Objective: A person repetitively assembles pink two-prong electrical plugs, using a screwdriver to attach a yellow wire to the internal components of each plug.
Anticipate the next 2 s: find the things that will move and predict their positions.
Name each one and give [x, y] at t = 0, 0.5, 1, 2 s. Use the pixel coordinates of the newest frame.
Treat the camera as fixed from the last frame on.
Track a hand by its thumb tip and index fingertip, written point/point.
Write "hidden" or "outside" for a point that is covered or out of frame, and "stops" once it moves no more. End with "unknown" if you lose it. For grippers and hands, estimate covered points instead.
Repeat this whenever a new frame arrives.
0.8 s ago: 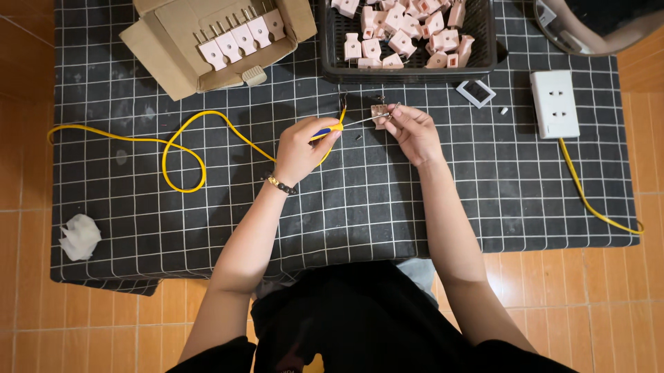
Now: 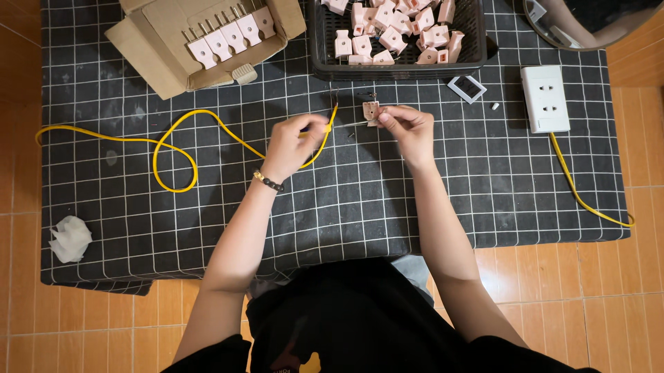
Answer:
blue and yellow screwdriver: [331, 127] [331, 124] [331, 124] [300, 108]
left hand: [325, 125]/[329, 121] [319, 122]/[325, 119] [327, 131]/[329, 111] [292, 110]/[291, 108]
right hand: [380, 114]/[380, 110] [380, 114]/[380, 109] [382, 113]/[382, 107] [371, 137]/[370, 130]

